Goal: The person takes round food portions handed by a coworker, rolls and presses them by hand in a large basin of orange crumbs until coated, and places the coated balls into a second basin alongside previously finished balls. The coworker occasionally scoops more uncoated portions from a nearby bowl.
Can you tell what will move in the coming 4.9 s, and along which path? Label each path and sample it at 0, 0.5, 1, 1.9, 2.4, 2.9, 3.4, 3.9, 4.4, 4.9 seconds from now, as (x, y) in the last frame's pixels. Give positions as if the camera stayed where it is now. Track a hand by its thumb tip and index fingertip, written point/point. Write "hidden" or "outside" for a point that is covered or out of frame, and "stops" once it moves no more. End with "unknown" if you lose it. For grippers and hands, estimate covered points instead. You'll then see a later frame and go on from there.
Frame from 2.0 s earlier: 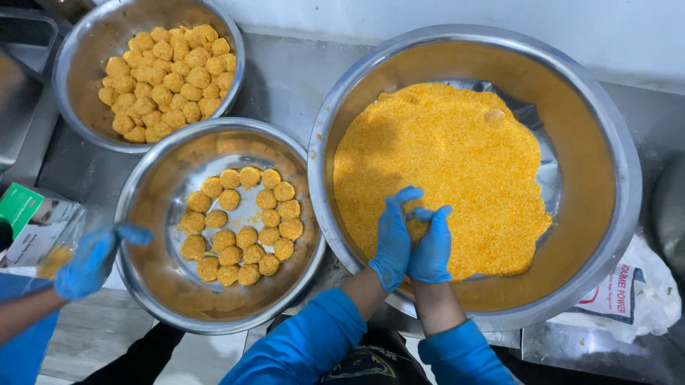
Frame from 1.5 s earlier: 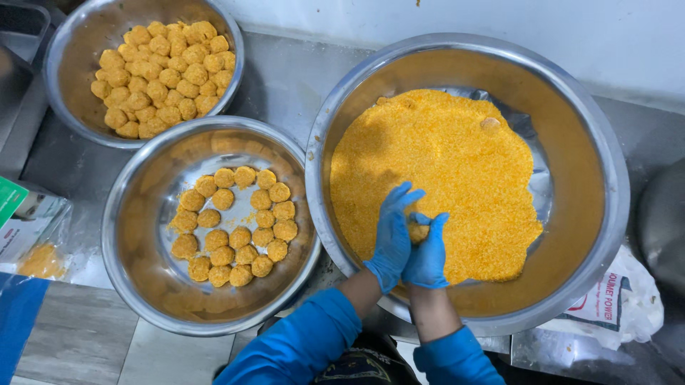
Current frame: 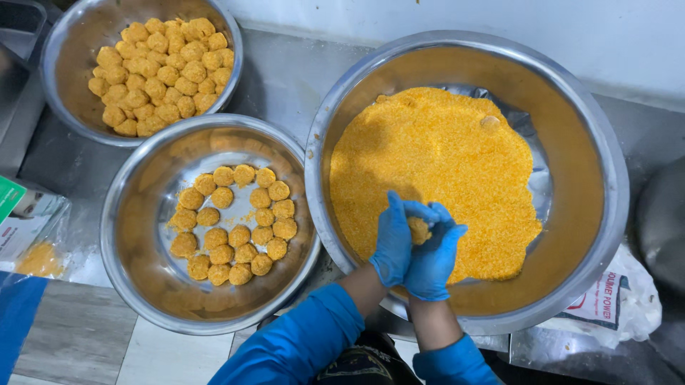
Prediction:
round crumb-coated food ball: (418, 229) (419, 228) (414, 228) (414, 234) (339, 210) (235, 211) (240, 197) stops
left hand: (391, 196)/(426, 218) (393, 193)/(424, 214) (394, 196)/(424, 206) (394, 207)/(413, 198) (332, 187)/(344, 185) (221, 191)/(228, 192) (261, 204)/(277, 201) (398, 230)/(393, 219) (395, 230)/(389, 226) (396, 233)/(389, 229)
right hand: (459, 225)/(438, 210) (460, 226)/(439, 210) (434, 227)/(423, 215) (446, 215)/(412, 217) (424, 216)/(410, 210) (411, 221)/(394, 218) (361, 254)/(365, 237) (387, 271)/(394, 245) (460, 223)/(464, 209) (458, 226)/(460, 220)

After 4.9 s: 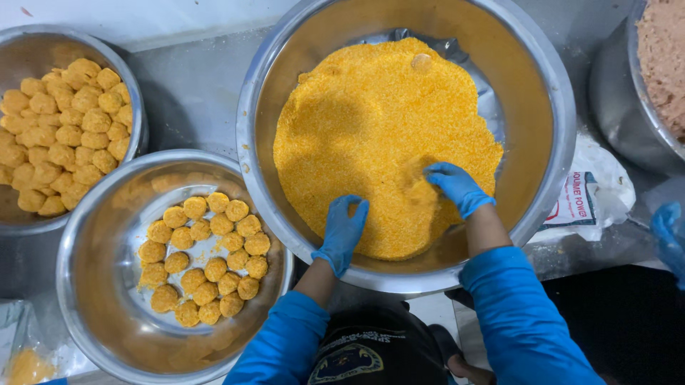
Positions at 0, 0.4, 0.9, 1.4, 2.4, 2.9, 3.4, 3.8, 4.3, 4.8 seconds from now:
round crumb-coated food ball: (422, 190) (384, 190) (372, 201) (364, 196) (349, 188) (363, 196) (363, 196) (366, 198) (370, 200) (373, 197)
left hand: (365, 205)/(359, 202) (359, 199)/(366, 201) (384, 189)/(385, 193) (376, 164)/(390, 173) (319, 184)/(349, 173) (335, 179)/(367, 178) (334, 177)/(368, 174) (355, 168)/(380, 170) (347, 177)/(379, 175) (359, 175)/(379, 175)
right hand: (424, 174)/(425, 166) (381, 202)/(380, 184) (404, 181)/(379, 180) (413, 165)/(390, 161) (376, 173)/(366, 172) (395, 180)/(377, 174) (380, 188)/(370, 174) (378, 180)/(373, 181) (388, 188)/(374, 190) (394, 183)/(380, 180)

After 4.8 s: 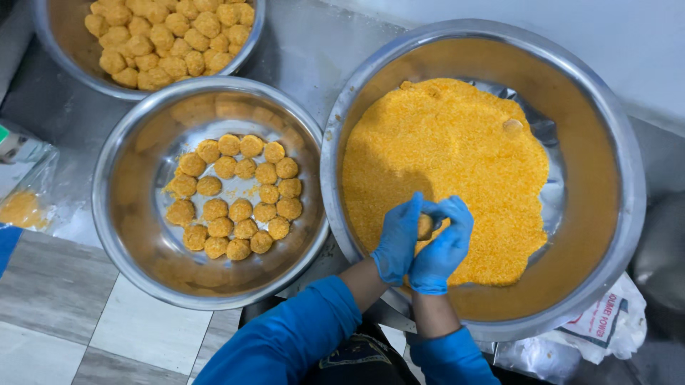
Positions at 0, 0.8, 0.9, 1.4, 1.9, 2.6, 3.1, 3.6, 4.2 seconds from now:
round crumb-coated food ball: (424, 226) (271, 188) (244, 193) (250, 196) stops
round crumb-coated food ball: (513, 128) (513, 128) (513, 128) (513, 128) (513, 128) (505, 129) (458, 186) (412, 240) (417, 243)
left hand: (420, 200)/(436, 209) (259, 170)/(273, 171) (231, 164)/(244, 169) (299, 177)/(307, 175) (392, 222)/(383, 196) (389, 231)/(374, 199) (395, 225)/(381, 199) (390, 207)/(382, 197) (409, 214)/(404, 206)
right hand: (453, 224)/(438, 214) (465, 219)/(448, 220) (463, 223)/(446, 221) (404, 224)/(426, 195) (433, 188)/(429, 185) (484, 126)/(501, 122) (418, 202)/(430, 187) (422, 257)/(427, 234) (421, 231)/(422, 232)

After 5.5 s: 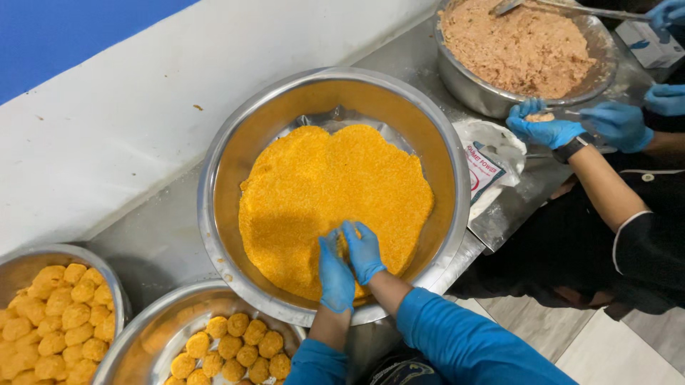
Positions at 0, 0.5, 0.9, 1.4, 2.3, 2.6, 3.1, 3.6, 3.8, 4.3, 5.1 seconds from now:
round crumb-coated food ball: (342, 245) (341, 246) (333, 248) (324, 251) (338, 250) (344, 249) (346, 248) (357, 243) (363, 246) (366, 246) outside
left hand: (324, 241)/(337, 231) (345, 239)/(343, 228) (327, 234)/(342, 238) (308, 238)/(319, 234) (322, 240)/(344, 233) (330, 236)/(342, 233) (325, 235)/(343, 231) (322, 231)/(355, 223) (321, 235)/(347, 219) (338, 231)/(354, 219) outside
right hand: (344, 226)/(342, 227) (342, 229)/(335, 235) (353, 227)/(338, 230) (348, 230)/(359, 216) (335, 240)/(336, 241) (354, 228)/(339, 231) (360, 231)/(347, 231) (390, 214)/(360, 218) (371, 211)/(353, 230) (362, 213)/(357, 236) (359, 273)/(356, 265)

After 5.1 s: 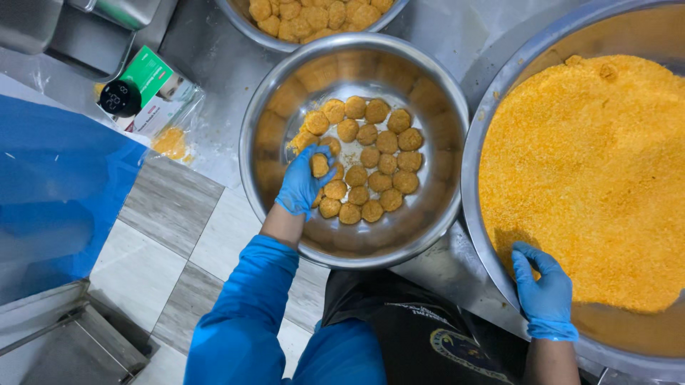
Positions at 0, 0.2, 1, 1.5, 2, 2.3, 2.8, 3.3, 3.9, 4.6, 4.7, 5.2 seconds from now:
round crumb-coated food ball: (319, 165) (334, 157) (357, 158) stops
round crumb-coated food ball: hidden hidden hidden hidden hidden hidden hidden outside outside outside outside (672, 295)
left hand: (318, 146)/(328, 147) (327, 138)/(334, 140) (529, 192)/(535, 159) (550, 168)/(544, 118) (537, 237)/(569, 198) (513, 190)/(528, 147) (527, 251)/(531, 211) (497, 246)/(518, 209) (491, 224)/(501, 182) (503, 228)/(512, 209) (504, 228)/(512, 212) (523, 237)/(525, 224)
right hand: (516, 257)/(520, 247) (514, 258)/(519, 248) (507, 230)/(511, 204) (558, 218)/(601, 218) (585, 206)/(639, 207) (522, 200)/(550, 180) (556, 251)/(581, 235) (501, 245)/(538, 233) (496, 239)/(551, 242) (509, 237)/(520, 220) (506, 240)/(516, 224) (617, 264)/(625, 267)

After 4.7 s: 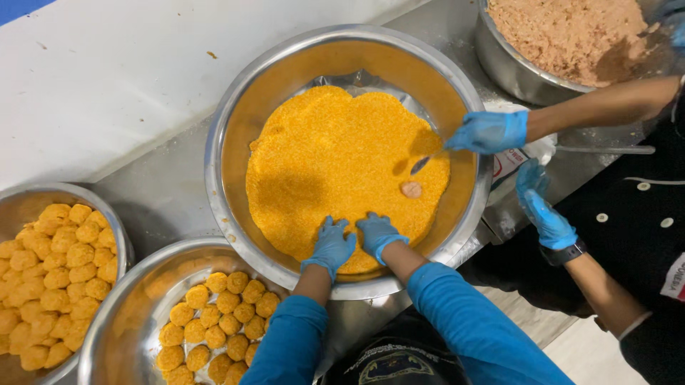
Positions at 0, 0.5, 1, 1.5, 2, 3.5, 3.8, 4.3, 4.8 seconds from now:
round crumb-coated food ball: (411, 189) (418, 179) (410, 188) (384, 201) (357, 215) hidden (358, 221) (336, 217) (345, 215)
left hand: (353, 234)/(346, 221) (362, 229)/(356, 219) (372, 223)/(369, 215) (362, 212)/(354, 211) (346, 193)/(362, 197) (329, 205)/(355, 196) (338, 204)/(356, 195) (325, 206)/(335, 198) (321, 205)/(346, 194)
right hand: (361, 240)/(355, 224) (407, 180)/(414, 174) (386, 199)/(392, 194) (385, 201)/(394, 179) (369, 195)/(358, 198) (360, 202)/(354, 211) (386, 194)/(359, 200) (366, 211)/(372, 191) (371, 192)/(356, 195)

